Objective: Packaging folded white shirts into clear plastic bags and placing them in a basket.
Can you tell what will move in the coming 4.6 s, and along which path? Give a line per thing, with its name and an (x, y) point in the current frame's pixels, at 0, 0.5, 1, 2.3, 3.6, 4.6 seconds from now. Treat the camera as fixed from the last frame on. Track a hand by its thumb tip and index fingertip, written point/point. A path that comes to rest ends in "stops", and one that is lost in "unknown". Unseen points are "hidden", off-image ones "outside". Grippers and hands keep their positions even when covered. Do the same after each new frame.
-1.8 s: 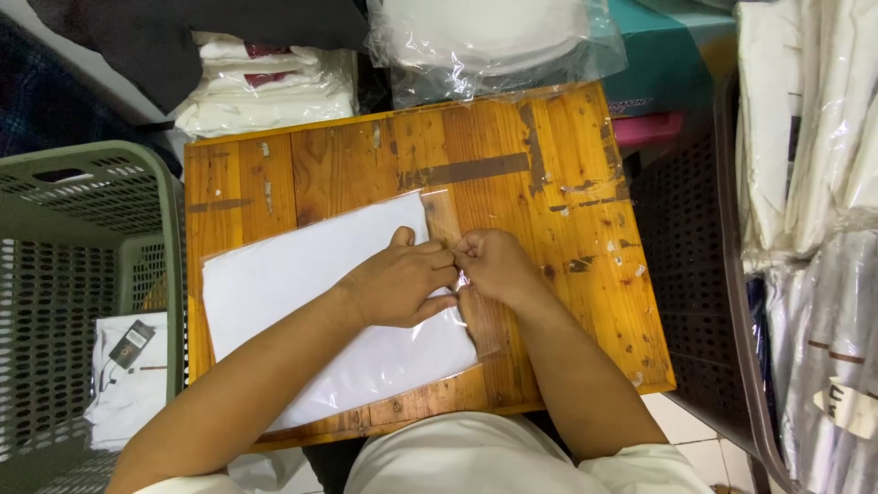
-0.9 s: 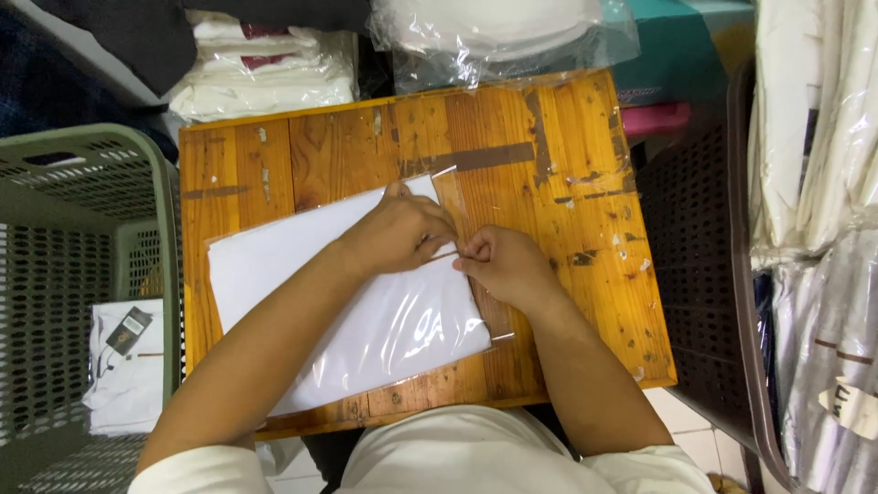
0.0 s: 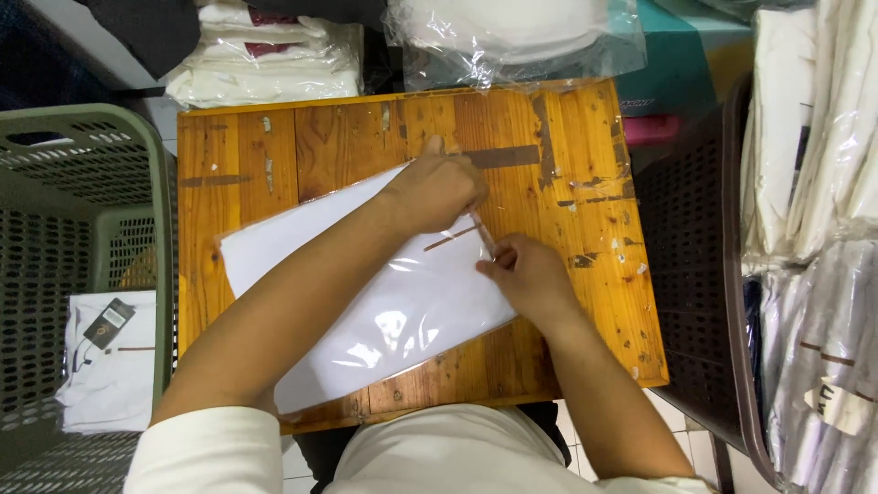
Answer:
folded white shirt in clear bag: (373, 285) (449, 272) (431, 289) (432, 288) (430, 290) (426, 295)
left hand: (463, 206)/(463, 212) (421, 151)/(415, 147) (374, 176)/(375, 177) (341, 181)/(337, 172) (333, 189)/(334, 185) (311, 203)/(323, 212)
right hand: (480, 266)/(495, 256) (483, 164)/(495, 144) (456, 170)/(466, 153) (470, 168)/(469, 154) (483, 165)/(479, 160) (491, 175)/(483, 180)

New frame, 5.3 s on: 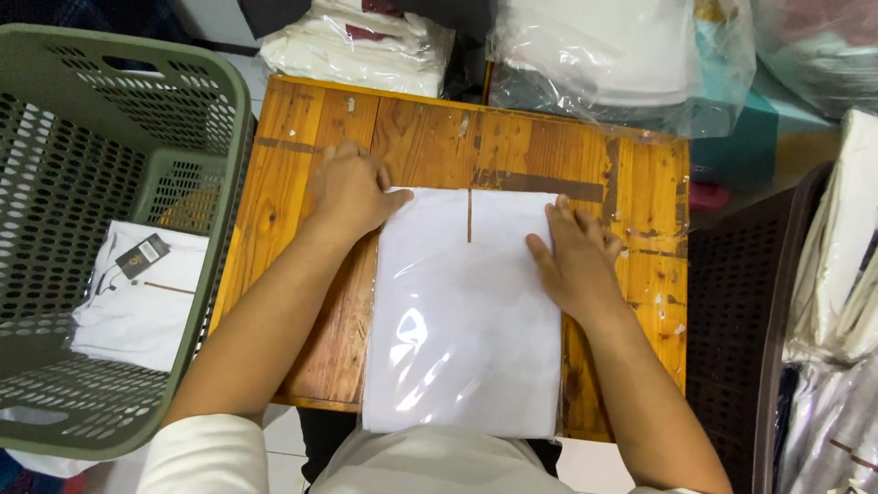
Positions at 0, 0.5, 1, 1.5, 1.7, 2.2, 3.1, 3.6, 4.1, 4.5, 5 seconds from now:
folded white shirt in clear bag: (465, 309) (468, 308) (465, 313) (464, 318) (464, 315) (467, 299) (445, 245) (440, 245) (437, 245) (448, 245) (254, 203)
left hand: (405, 195)/(386, 192) (491, 241)/(497, 192) (436, 239)/(422, 193) (440, 180)/(439, 169) (433, 192)/(438, 183) (429, 172)/(425, 162) (417, 357)/(415, 339) (451, 305)/(430, 253) (393, 272)/(383, 235) (374, 263)/(367, 258) (203, 298)/(185, 287)
right hand: (533, 235)/(550, 210) (478, 238)/(498, 193) (496, 247)/(529, 204) (484, 197)/(483, 171) (475, 203)/(478, 180) (476, 182)/(477, 165) (447, 363)/(448, 333) (435, 317)/(463, 252) (520, 259)/(540, 231) (538, 235)/(549, 233) (429, 165)/(431, 147)

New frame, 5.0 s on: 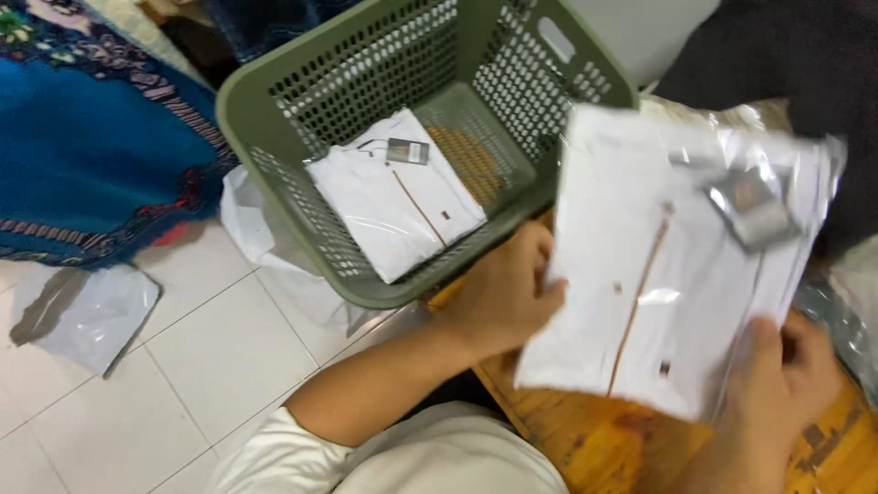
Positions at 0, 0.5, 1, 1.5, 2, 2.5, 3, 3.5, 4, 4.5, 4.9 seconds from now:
folded white shirt in clear bag: (672, 261) (386, 133) (379, 187) (389, 185) (401, 188) stops
folded white shirt with brown stripe: hidden hidden hidden hidden hidden outside outside outside outside (797, 490) (640, 388)
wrinkled clear plastic bag: hidden hidden hidden hidden hidden outside outside outside outside outside (647, 385)
left hand: (560, 282)/(550, 261) (357, 184)/(346, 173) (381, 204)/(364, 205) (420, 181)/(393, 179) (623, 367)/(650, 341) (597, 387)/(653, 372) outside outside outside (717, 444)/(728, 426) (613, 330)/(639, 323)
right hand: (762, 324)/(769, 310) (464, 119)/(465, 112) (436, 169)/(443, 167) (491, 139)/(496, 114) (608, 354)/(612, 329) (602, 406)/(621, 377) outside outside outside outside (752, 482)/(788, 489)

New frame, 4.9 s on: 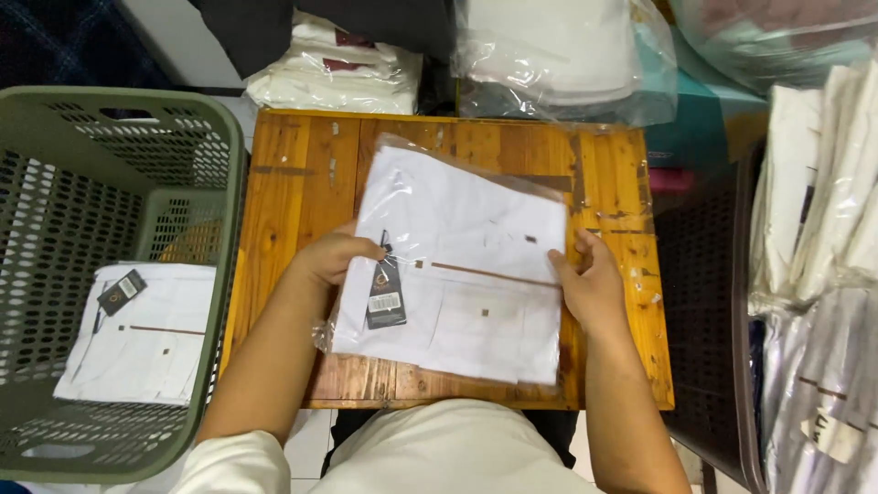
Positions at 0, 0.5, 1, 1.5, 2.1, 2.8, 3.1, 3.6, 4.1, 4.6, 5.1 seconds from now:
folded white shirt with brown stripe: (456, 268) (470, 260) (475, 267) (479, 276) (480, 275) (486, 277) (487, 277) (470, 273) (434, 264) (413, 260) (416, 258)
wrinkled clear plastic bag: (450, 263) (468, 255) (471, 261) (475, 270) (477, 270) (480, 274) (483, 274) (467, 273) (541, 275) (608, 241) (527, 256)
left hand: (382, 258)/(399, 232) (402, 222)/(403, 186) (392, 243)/(404, 239) (378, 245)/(412, 249) (391, 233)/(403, 250) (365, 273)/(367, 259) (407, 268)/(385, 256) (352, 264)/(345, 260) (309, 254)/(304, 259) (465, 279)/(455, 244) (502, 296)/(508, 241)
right hand: (551, 256)/(581, 232) (581, 248)/(608, 222) (588, 240)/(611, 214) (596, 241)/(613, 218) (595, 243)/(608, 222) (598, 251)/(604, 238) (599, 259)/(594, 252) (585, 267)/(589, 246) (658, 255)/(665, 235) (726, 253)/(767, 207) (485, 316)/(488, 270)

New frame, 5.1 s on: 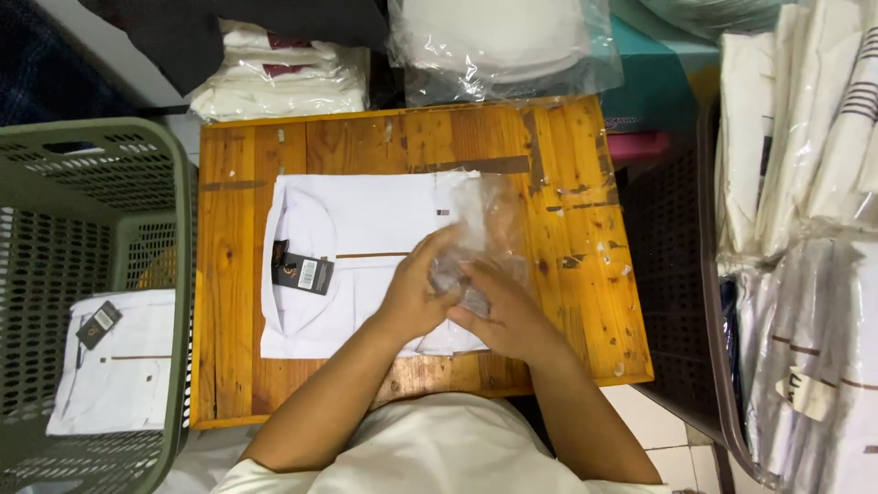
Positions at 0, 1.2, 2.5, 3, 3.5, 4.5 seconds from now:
wrinkled clear plastic bag: (483, 244) (330, 256) outside hidden hidden hidden
left hand: (462, 289)/(460, 231) (277, 307)/(258, 247) outside (162, 449)/(112, 463) (169, 444)/(161, 444) (202, 396)/(185, 368)
right hand: (442, 313)/(441, 265) (430, 317)/(443, 244) (202, 483)/(161, 462) (219, 459)/(206, 453) (198, 492)/(175, 470) (303, 337)/(275, 316)

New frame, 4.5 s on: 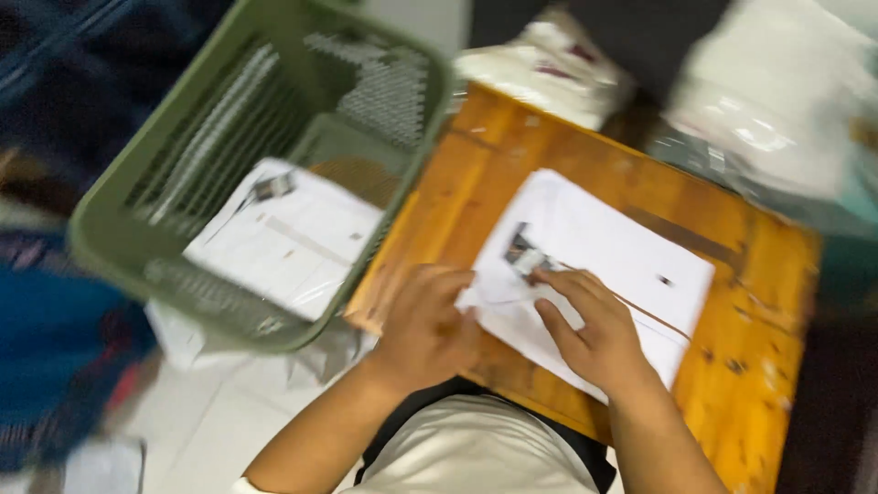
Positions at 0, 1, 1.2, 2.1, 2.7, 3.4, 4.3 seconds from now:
folded white shirt with brown stripe: (593, 281) (617, 287) stops
flat clear plastic bag: hidden hidden hidden (584, 255) (641, 279) (620, 279) (617, 280)
left hand: (465, 308)/(471, 277) (582, 311)/(585, 259) (586, 312)/(587, 260) (509, 272)/(498, 243) (503, 277)/(495, 282) (560, 302)/(561, 249) (565, 314)/(560, 258)
right hand: (538, 305)/(531, 274) (742, 172)/(753, 163) (750, 169)/(740, 171) (544, 384)/(542, 372) (692, 351)/(690, 360) (670, 362)/(649, 330) (623, 386)/(645, 311)

